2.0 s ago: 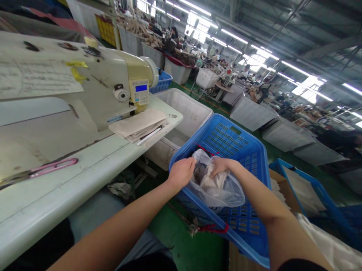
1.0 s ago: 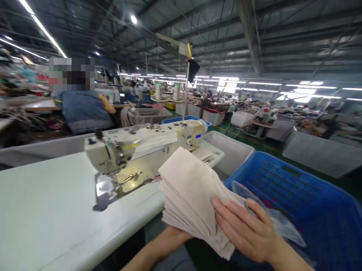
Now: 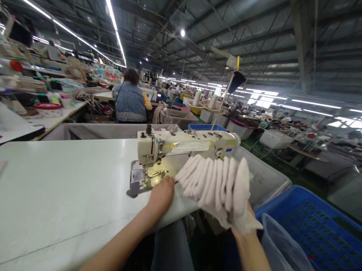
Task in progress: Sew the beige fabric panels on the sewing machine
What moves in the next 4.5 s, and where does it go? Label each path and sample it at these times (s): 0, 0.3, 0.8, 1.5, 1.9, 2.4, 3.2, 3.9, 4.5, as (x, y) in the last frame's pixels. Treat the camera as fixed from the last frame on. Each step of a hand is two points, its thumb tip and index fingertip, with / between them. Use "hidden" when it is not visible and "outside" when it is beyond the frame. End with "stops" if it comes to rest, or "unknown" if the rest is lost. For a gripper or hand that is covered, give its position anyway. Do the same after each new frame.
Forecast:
stack of beige fabric panels: (218, 188) (196, 175) (203, 178) stops
pink thread snips: (174, 182) (167, 194) (202, 173) (242, 174) (237, 178) hidden hidden hidden (192, 205)
beige fabric panel: hidden hidden hidden hidden hidden hidden (203, 157) (178, 182) (142, 227)
left hand: (169, 185)/(171, 187) (169, 195)/(168, 199) (201, 174)/(199, 172) (217, 214)/(242, 206) unknown
right hand: (229, 193)/(220, 185) (210, 177)/(203, 180) (217, 177)/(217, 180) (245, 181)/(247, 183) (234, 179)/(236, 175) (202, 161)/(206, 164) (211, 154)/(209, 155) (199, 188)/(201, 163) (176, 211)/(176, 205)

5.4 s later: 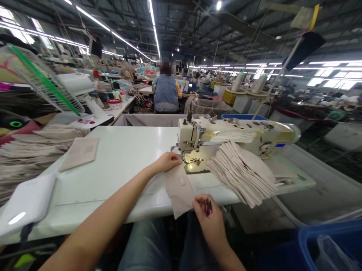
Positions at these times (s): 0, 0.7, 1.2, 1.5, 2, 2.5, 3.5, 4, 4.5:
pink thread snips: (208, 205) (194, 211) (194, 208) (194, 208) (193, 208) (191, 206) (190, 198) (203, 191) (279, 179)
beige fabric panel: (179, 190) (178, 180) (178, 179) (178, 179) (178, 179) (179, 178) (179, 166) (179, 161) (177, 155)
left hand: (182, 161)/(179, 165) (180, 159)/(179, 162) (181, 158)/(179, 161) (181, 158)/(179, 160) (180, 158)/(180, 160) (179, 157)/(177, 155) (181, 196)/(189, 192) (182, 186)/(187, 183) (183, 176)/(186, 176)
right hand: (195, 201)/(195, 202) (198, 208)/(187, 199) (197, 206)/(187, 198) (197, 206)/(187, 198) (198, 206)/(186, 198) (198, 208)/(186, 198) (196, 199)/(185, 190) (206, 189)/(196, 177) (270, 171)/(269, 164)

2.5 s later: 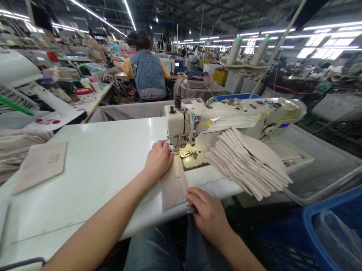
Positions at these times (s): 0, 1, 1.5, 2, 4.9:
pink thread snips: (192, 209) (190, 198) (204, 193) (297, 173) hidden
beige fabric panel: (173, 182) (172, 170) (170, 162) (167, 155) (130, 153)
left hand: (172, 153)/(169, 151) (179, 201)/(187, 194) (179, 188)/(184, 183) (179, 176)/(182, 175) (172, 179)/(178, 175)
right hand: (200, 209)/(185, 201) (197, 199)/(183, 191) (207, 190)/(194, 178) (286, 164)/(282, 154) unknown

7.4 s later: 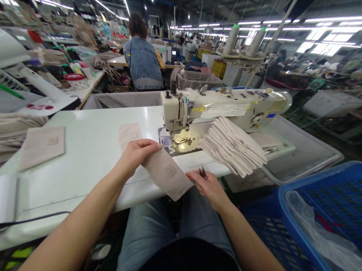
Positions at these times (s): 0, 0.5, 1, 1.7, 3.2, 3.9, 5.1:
pink thread snips: (203, 174) (199, 180) (191, 184) (185, 184) (182, 180) (180, 166) (198, 176)
beige fabric panel: (167, 173) (169, 168) (168, 166) (167, 163) (165, 151) (163, 141) (159, 128)
left hand: (163, 146)/(160, 149) (167, 141)/(167, 145) (168, 142)/(167, 145) (169, 140)/(167, 143) (173, 182)/(178, 178) (174, 169)/(177, 166) (173, 148)/(173, 149)
right hand: (189, 171)/(185, 175) (190, 175)/(188, 176) (189, 182)/(181, 180) (190, 187)/(178, 180) (188, 182)/(176, 175) (182, 167)/(173, 161) (200, 174)/(189, 165)

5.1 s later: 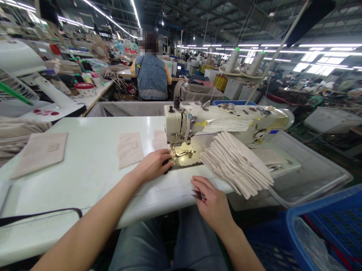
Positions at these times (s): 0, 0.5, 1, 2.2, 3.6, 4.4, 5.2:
pink thread snips: (199, 196) (211, 195) (254, 180) hidden (205, 192) (197, 192) (200, 188)
beige fabric panel: (161, 141) (132, 149) stops
beige fabric panel: hidden hidden hidden (190, 178) (171, 186) (166, 198) (170, 200)
left hand: (174, 162)/(174, 162) (173, 158)/(174, 157) (173, 157)/(173, 156) (167, 179)/(176, 164) (161, 167)/(161, 156) (183, 185)/(181, 189) (183, 188)/(182, 192)
right hand: (201, 193)/(190, 182) (209, 191)/(198, 181) (247, 172)/(239, 164) (208, 183)/(204, 187) (194, 184)/(194, 188) (190, 191)/(190, 196) (188, 188)/(193, 190)

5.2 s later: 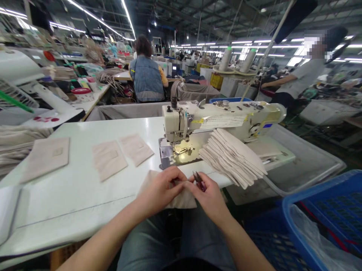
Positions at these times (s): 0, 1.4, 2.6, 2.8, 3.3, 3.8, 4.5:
pink thread snips: (200, 181) (199, 187) (195, 184) (199, 184) (196, 191) (202, 188) (202, 193)
beige fabric panel: (173, 193) (176, 203) (168, 208) (169, 208) (165, 209) (168, 183) (172, 180)
left hand: (184, 182)/(183, 186) (181, 181)/(183, 181) (183, 182)/(183, 188) (181, 181)/(181, 188) (158, 160)/(159, 168) (161, 160)/(159, 164) (168, 152)/(167, 156)
right hand: (189, 181)/(193, 184) (186, 188)/(188, 188) (188, 185)/(189, 193) (190, 184)/(194, 191) (178, 195)/(181, 195) (187, 193)/(191, 180) (190, 191)/(192, 191)

